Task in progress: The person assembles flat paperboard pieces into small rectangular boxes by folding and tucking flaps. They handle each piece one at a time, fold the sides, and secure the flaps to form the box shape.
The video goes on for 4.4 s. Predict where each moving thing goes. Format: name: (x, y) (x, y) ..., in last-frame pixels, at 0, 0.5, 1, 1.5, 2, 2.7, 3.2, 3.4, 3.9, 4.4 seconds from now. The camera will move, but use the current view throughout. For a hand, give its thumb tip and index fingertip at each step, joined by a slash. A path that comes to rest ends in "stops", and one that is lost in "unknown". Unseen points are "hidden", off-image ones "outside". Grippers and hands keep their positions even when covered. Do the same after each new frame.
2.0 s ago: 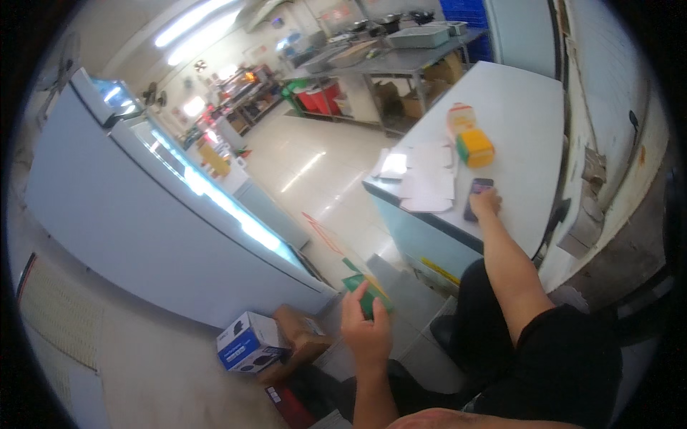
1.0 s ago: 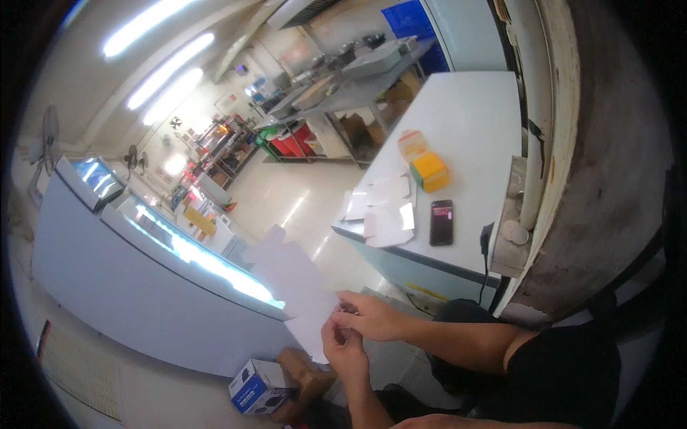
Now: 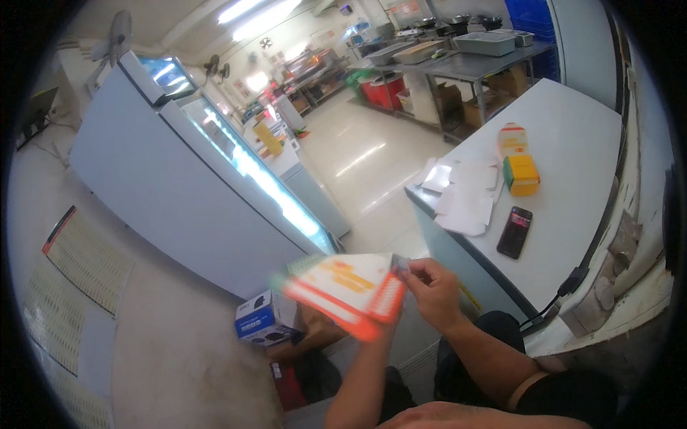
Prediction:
yellow, orange and green paperboard box: (343, 290) (356, 289) (348, 289) (348, 289) (356, 280) (394, 291) (362, 284) (401, 307) (387, 281) (389, 286)
left hand: (382, 276)/(383, 268) (397, 271)/(373, 260) (397, 273)/(383, 267) (393, 280)/(382, 273) (399, 284)/(392, 280) (373, 274)/(380, 272) (392, 276)/(391, 271) (394, 278)/(394, 275) (386, 282)/(382, 273) (388, 284)/(380, 273)
right hand: (406, 273)/(405, 266) (415, 265)/(412, 260) (415, 269)/(410, 265) (411, 272)/(409, 267) (404, 289)/(403, 262) (410, 277)/(405, 268) (406, 276)/(401, 268) (414, 268)/(406, 269) (406, 278)/(403, 274) (400, 283)/(402, 278)

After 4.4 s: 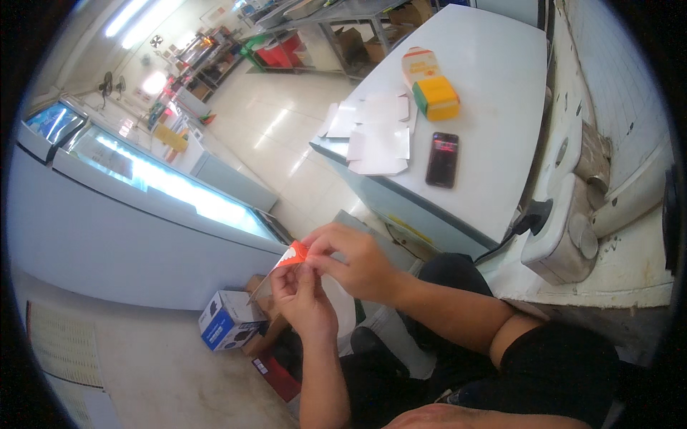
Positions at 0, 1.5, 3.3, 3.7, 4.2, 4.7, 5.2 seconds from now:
yellow, orange and green paperboard box: (306, 268) (309, 187) (242, 274) (238, 264) (241, 254) (267, 230) (236, 206)
left hand: (305, 265)/(293, 256) (321, 260)/(308, 247) (308, 268)/(304, 262) (308, 264)/(304, 256) (307, 264)/(306, 255) (334, 242)/(331, 234) (315, 197)/(307, 204)
right hand: (315, 263)/(315, 257) (331, 218)/(325, 208) (325, 264)/(322, 257) (322, 260)/(319, 255) (322, 253)/(320, 252) (352, 227)/(346, 223) (325, 188)/(320, 170)

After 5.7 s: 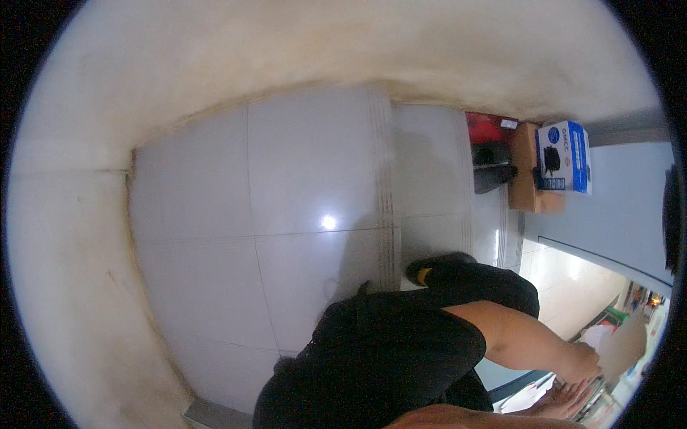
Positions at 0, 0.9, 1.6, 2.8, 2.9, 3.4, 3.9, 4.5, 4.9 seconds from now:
yellow, orange and green paperboard box: (617, 345) (599, 362) (569, 341) (567, 360) (573, 360) (566, 360) (560, 367) (557, 356) (559, 358)
left hand: (592, 372)/(599, 365) (575, 369)/(578, 365) (565, 364)/(566, 361) (554, 371)/(558, 367) (556, 369)/(560, 366) (554, 366)/(558, 363) (545, 369)/(559, 363) (566, 355)/(564, 351) (566, 358)/(568, 355)
right hand: (595, 385)/(601, 377) (584, 385)/(582, 382) (560, 371)/(562, 368) (553, 380)/(556, 375) (554, 380)/(556, 377) (554, 375)/(556, 377) (553, 374)/(563, 378) (550, 369)/(561, 367) (553, 372)/(556, 371)

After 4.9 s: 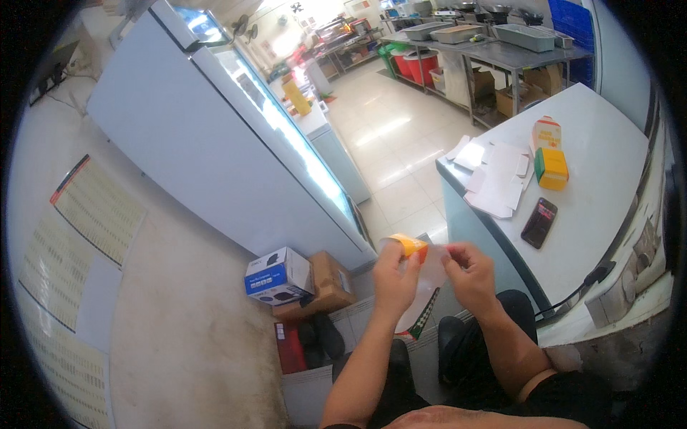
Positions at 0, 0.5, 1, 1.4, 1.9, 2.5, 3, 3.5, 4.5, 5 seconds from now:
yellow, orange and green paperboard box: (421, 270) (406, 254) (426, 277) (423, 279) (409, 264) (450, 247) (433, 290) (435, 305) (425, 295) (407, 261)
left hand: (417, 254)/(413, 253) (433, 258)/(429, 257) (427, 258)/(425, 262) (429, 259)/(425, 254) (426, 261)/(423, 253) (417, 279)/(422, 278) (390, 255)/(405, 249) (411, 260)/(419, 267) (412, 275)/(416, 274) (421, 283)/(416, 279)
right hand: (444, 259)/(442, 249) (442, 259)/(442, 248) (447, 255)/(443, 251) (439, 263)/(437, 257) (439, 264)/(439, 260) (479, 227)/(488, 211) (451, 247)/(440, 241) (438, 257)/(433, 262) (435, 261)/(433, 273) (423, 273)/(414, 266)

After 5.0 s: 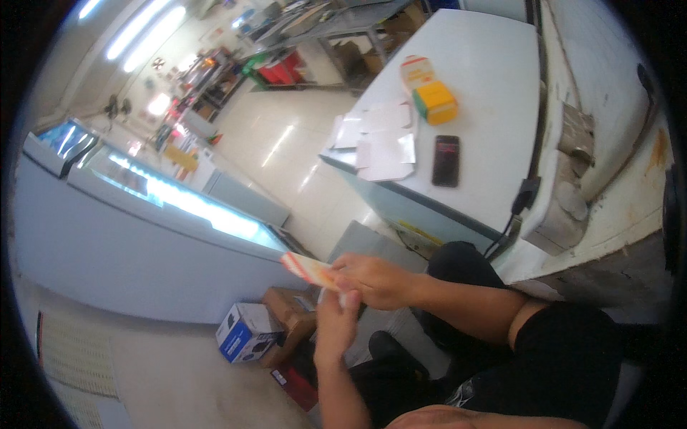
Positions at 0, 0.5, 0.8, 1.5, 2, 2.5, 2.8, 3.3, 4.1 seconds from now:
yellow, orange and green paperboard box: (320, 276) (324, 268) (340, 302) (379, 76) (431, 92) (427, 93) (422, 92) (429, 92) (429, 92)
flat paperboard box blank with white back: (385, 142) (385, 142) (385, 142) (385, 142) (385, 142) (385, 142) (385, 142) (385, 142) (375, 118)
left hand: (345, 288)/(344, 282) (323, 302)/(303, 275) (322, 296)/(298, 279) (312, 306)/(273, 287) (308, 307)/(276, 285) (311, 306)/(281, 279) (316, 305)/(285, 278) (331, 299)/(298, 272) (324, 290)/(300, 269)
right hand: (338, 281)/(331, 276) (339, 268)/(326, 254) (350, 240)/(334, 249) (383, 61)/(381, 69) (428, 75)/(439, 79) (431, 79)/(436, 77) (425, 82)/(424, 79) (397, 178)/(388, 156) (381, 110)/(384, 111)

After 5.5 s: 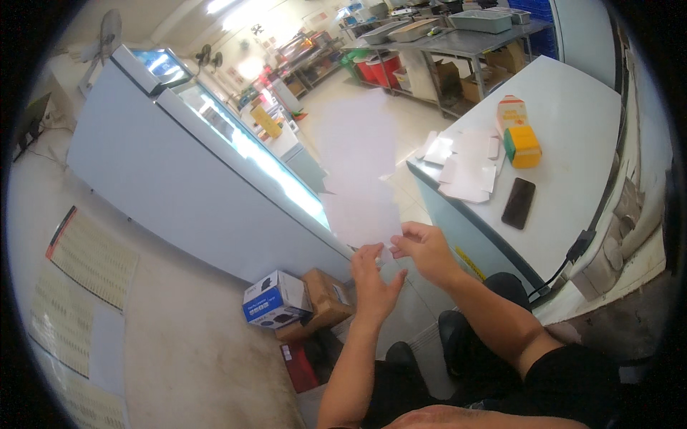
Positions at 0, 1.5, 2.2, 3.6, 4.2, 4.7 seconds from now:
flat paperboard box blank with white back: (360, 177) (352, 249) (354, 230) (328, 281) stops
left hand: (394, 268)/(380, 244) (356, 264)/(353, 251) (383, 268)/(366, 247) (367, 268)/(360, 260) (358, 260)/(355, 255) (356, 263)/(354, 254)
right hand: (395, 239)/(390, 236) (376, 265)/(376, 260) (380, 261)/(374, 233) (373, 263)/(376, 260) stops

